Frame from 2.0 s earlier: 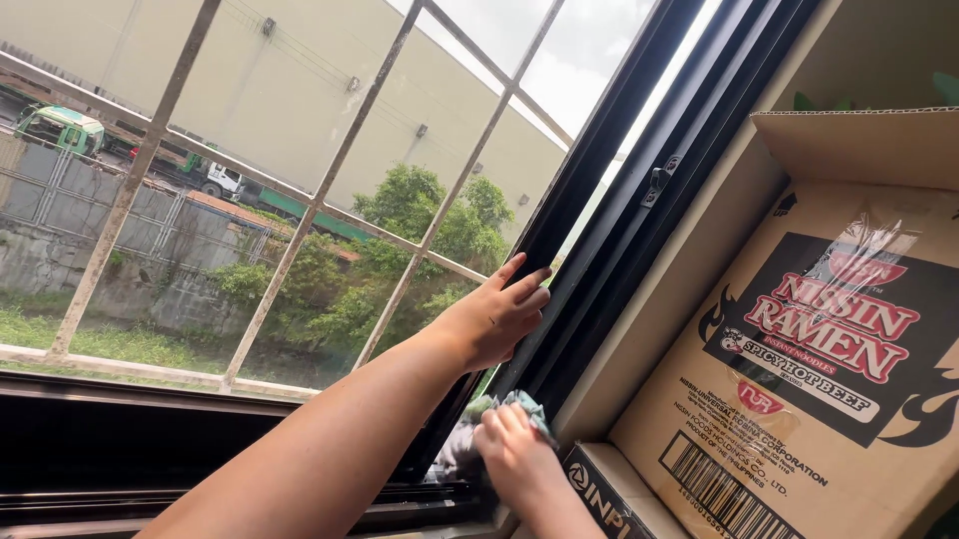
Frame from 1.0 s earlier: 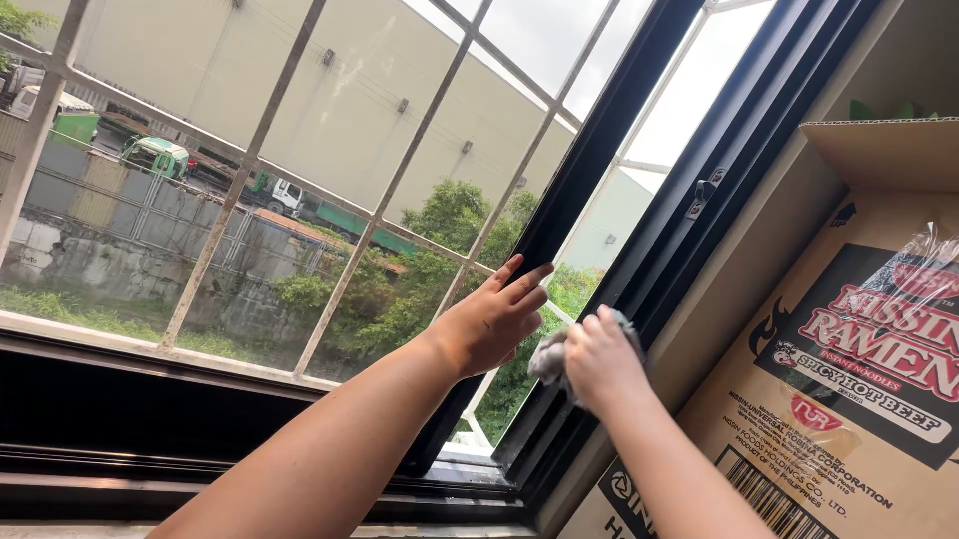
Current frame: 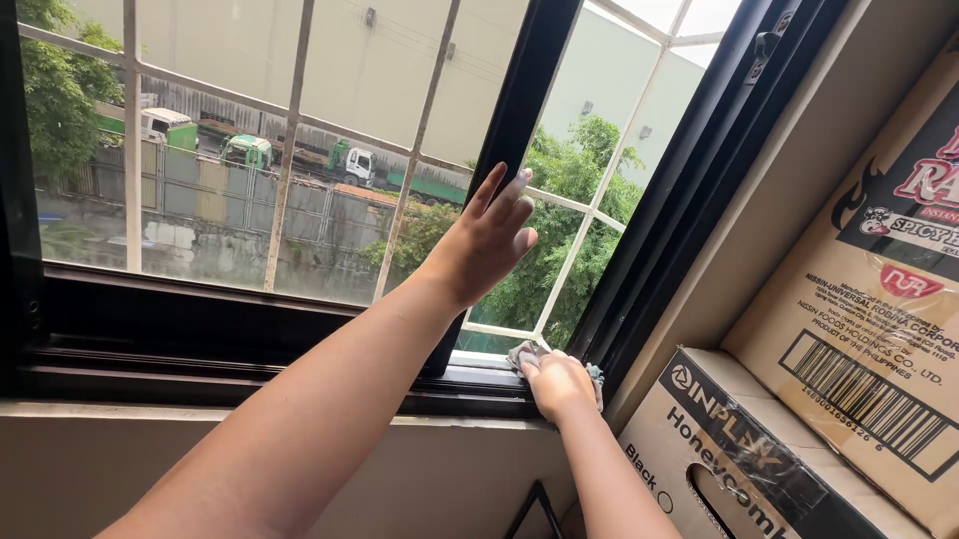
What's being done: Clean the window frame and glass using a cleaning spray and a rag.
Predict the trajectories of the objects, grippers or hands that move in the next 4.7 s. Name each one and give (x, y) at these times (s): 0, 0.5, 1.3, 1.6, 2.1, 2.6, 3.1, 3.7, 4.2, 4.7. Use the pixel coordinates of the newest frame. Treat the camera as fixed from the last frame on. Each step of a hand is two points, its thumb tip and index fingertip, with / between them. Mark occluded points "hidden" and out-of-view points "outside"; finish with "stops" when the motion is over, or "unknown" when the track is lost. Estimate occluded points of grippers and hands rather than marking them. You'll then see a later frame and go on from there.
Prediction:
gray cleaning rag: (539, 364) (517, 361) (390, 356) (381, 357) (431, 358) (197, 351) (170, 343) (146, 360) (321, 358) (184, 356)
black-framed sliding glass window pane: (277, 165) (211, 137) (104, 83) (76, 57) (14, 26) (1, 36) outside (21, 76) outside outside
left hand: (531, 238)/(515, 236) (432, 225)/(411, 227) (247, 205)/(242, 219) (196, 204)/(191, 223) (123, 208)/(124, 223) (70, 299)/(81, 280) (66, 297)/(63, 293) (110, 293)/(106, 294) (87, 277)/(96, 277) (90, 284)/(103, 280)
right hand: (524, 365)/(539, 373) (493, 354)/(511, 373) (363, 355)/(390, 360) (364, 369)/(384, 369) (433, 353)/(449, 360) (166, 355)/(192, 372) (195, 368)/(196, 346) (164, 374)/(158, 353) (336, 377)/(335, 364) (194, 372)/(195, 353)

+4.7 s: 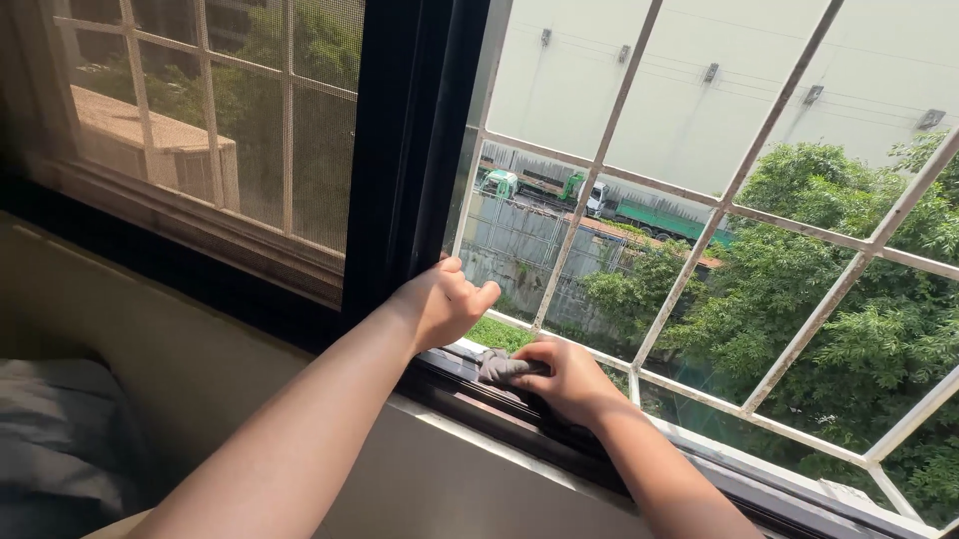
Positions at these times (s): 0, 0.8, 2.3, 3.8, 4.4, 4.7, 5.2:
gray cleaning rag: (508, 368) (509, 373) (479, 354) hidden hidden (526, 375) (456, 329)
black-framed sliding glass window pane: (453, 142) (463, 129) (444, 124) (450, 123) (451, 130) (455, 137) (453, 142)
left hand: (465, 300)/(473, 299) (459, 296)/(462, 284) (456, 282)/(457, 273) (467, 298)/(471, 276) (468, 293)/(474, 275) (472, 289)/(477, 282) (469, 298)/(472, 282)
right hand: (514, 384)/(514, 366) (521, 389)/(523, 382) (477, 354)/(495, 350) (451, 346)/(441, 323) (448, 343)/(447, 332) (536, 386)/(528, 374) (446, 353)/(441, 341)

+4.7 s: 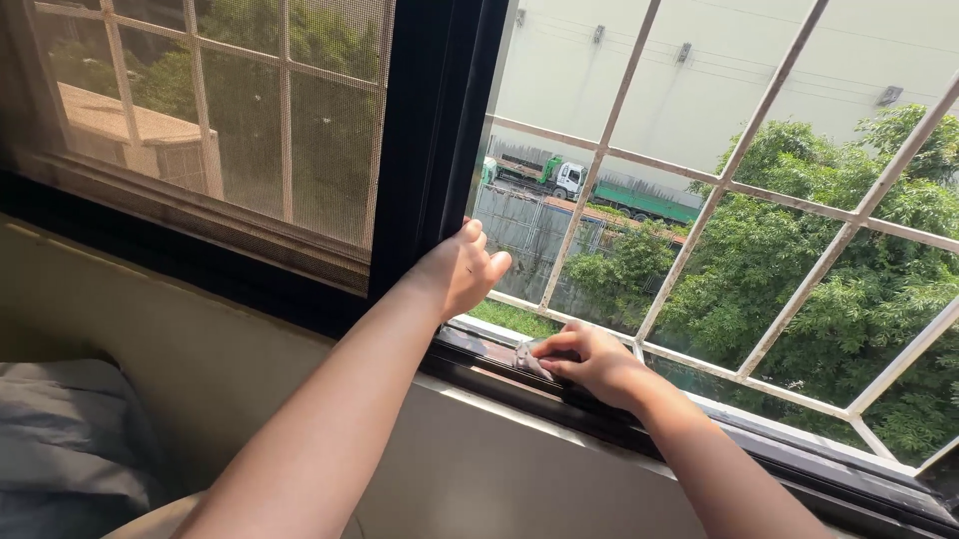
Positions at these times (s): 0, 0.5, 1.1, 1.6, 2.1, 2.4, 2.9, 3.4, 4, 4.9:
gray cleaning rag: (533, 358) (464, 314) (770, 440) (534, 343) (697, 398) (753, 415) (552, 329) (661, 386) (544, 346) (602, 361)
black-framed sliding glass window pane: (470, 120) (469, 125) (473, 145) (464, 133) (458, 150) (450, 141) stops
left hand: (479, 274)/(483, 267) (476, 283)/(479, 268) (473, 272)/(467, 269) (473, 293)/(470, 283) (465, 279)/(456, 279) (472, 295)/(467, 299) (471, 291)/(479, 281) (453, 289)/(476, 270) stops
right hand: (544, 368)/(536, 357) (455, 338)/(450, 326) (785, 443)/(788, 443) (466, 329)/(472, 320) (705, 400)/(703, 395) (759, 418)/(761, 413) (475, 321)/(480, 313) (667, 388)/(663, 381) (547, 350)/(550, 343) (600, 362)/(606, 354)

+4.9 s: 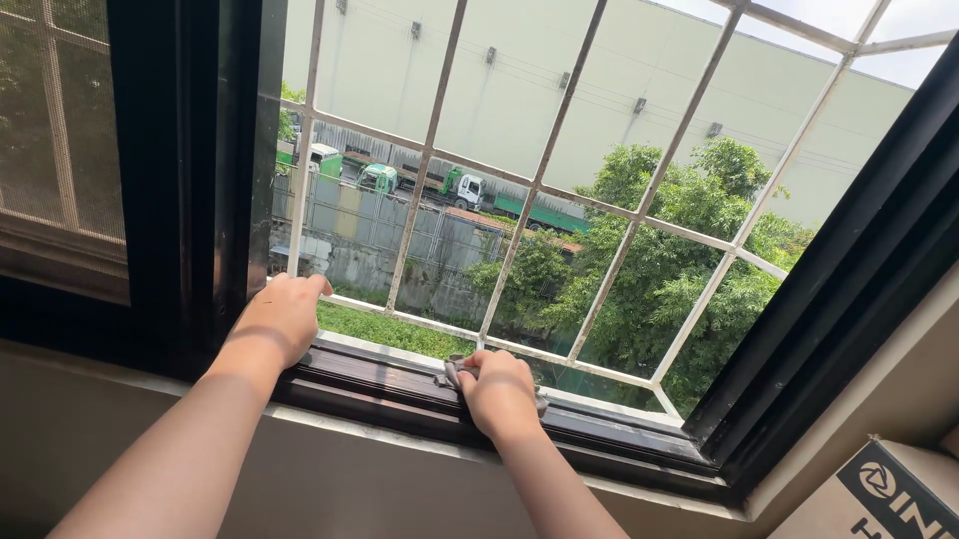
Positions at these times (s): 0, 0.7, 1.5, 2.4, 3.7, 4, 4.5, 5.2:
gray cleaning rag: (462, 374) (661, 413) (767, 448) (630, 403) (530, 376) outside outside outside
left hand: (296, 307)/(323, 288) (316, 310)/(325, 292) (325, 308)/(336, 289) (652, 386)/(640, 388) (536, 334)/(546, 321) outside outside outside
right hand: (459, 376)/(466, 366) (684, 420)/(683, 424) (705, 452)/(697, 446) (649, 388)/(664, 386) (547, 360)/(562, 334) outside outside outside

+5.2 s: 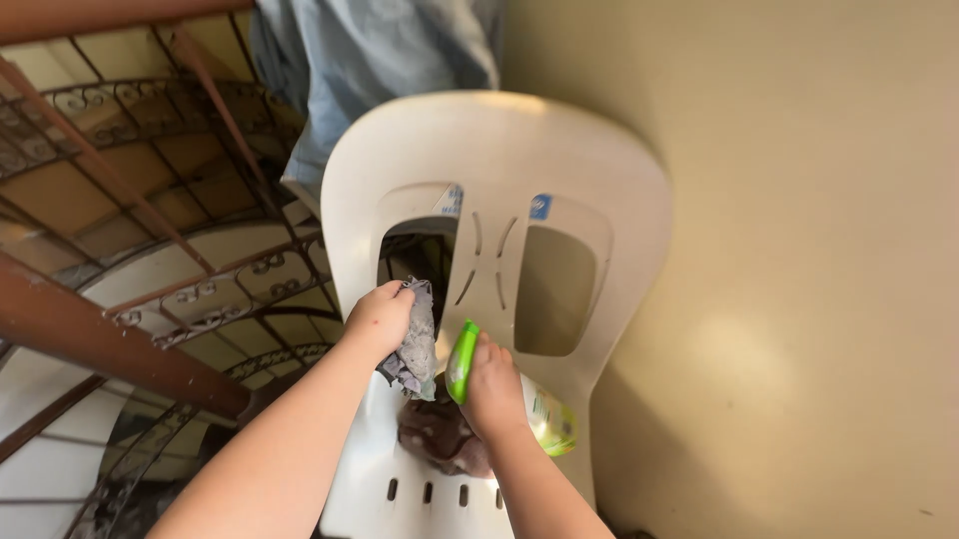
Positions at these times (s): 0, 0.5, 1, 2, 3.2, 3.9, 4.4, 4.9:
gray cleaning rag: (414, 341) outside outside outside outside outside outside outside
white spray bottle with green trigger: (527, 404) outside outside hidden hidden hidden hidden hidden
left hand: (408, 291)/(406, 288) outside unknown

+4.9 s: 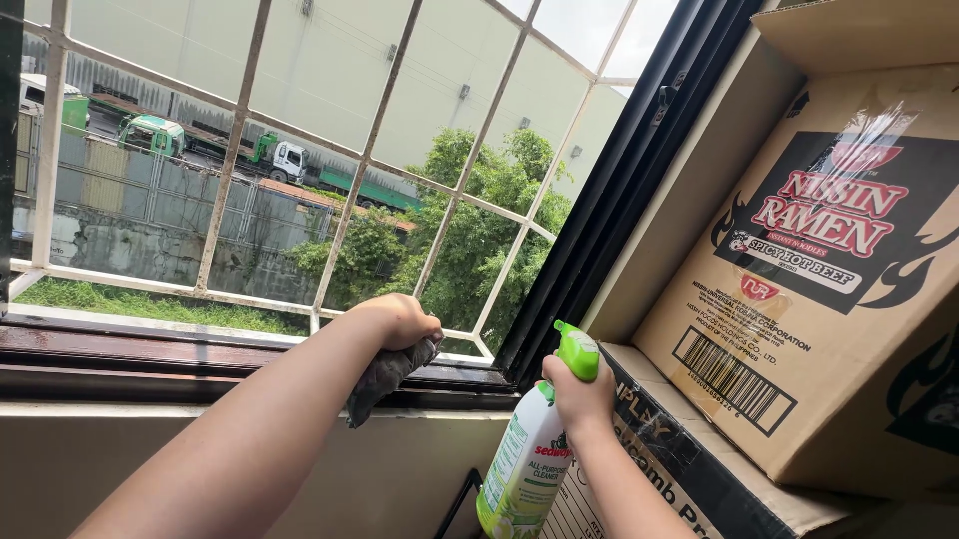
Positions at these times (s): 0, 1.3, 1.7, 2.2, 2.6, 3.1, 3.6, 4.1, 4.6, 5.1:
gray cleaning rag: (387, 374) (310, 346) (273, 343) (190, 348) (101, 345) outside outside outside outside outside
white spray bottle with green trigger: (533, 446) (568, 426) (546, 505) (430, 509) (298, 511) outside outside outside outside outside
left hand: (440, 334)/(421, 336) (354, 311)/(364, 312) (337, 302)/(327, 302) (256, 294)/(243, 296) (168, 294)/(185, 292) (46, 411)/(8, 416) outside outside outside outside
right hand: (549, 364)/(555, 353) (588, 320)/(585, 327) (540, 406)/(538, 400) (405, 404)/(399, 392) (284, 411)/(273, 384) outside/(5, 510) outside outside outside outside

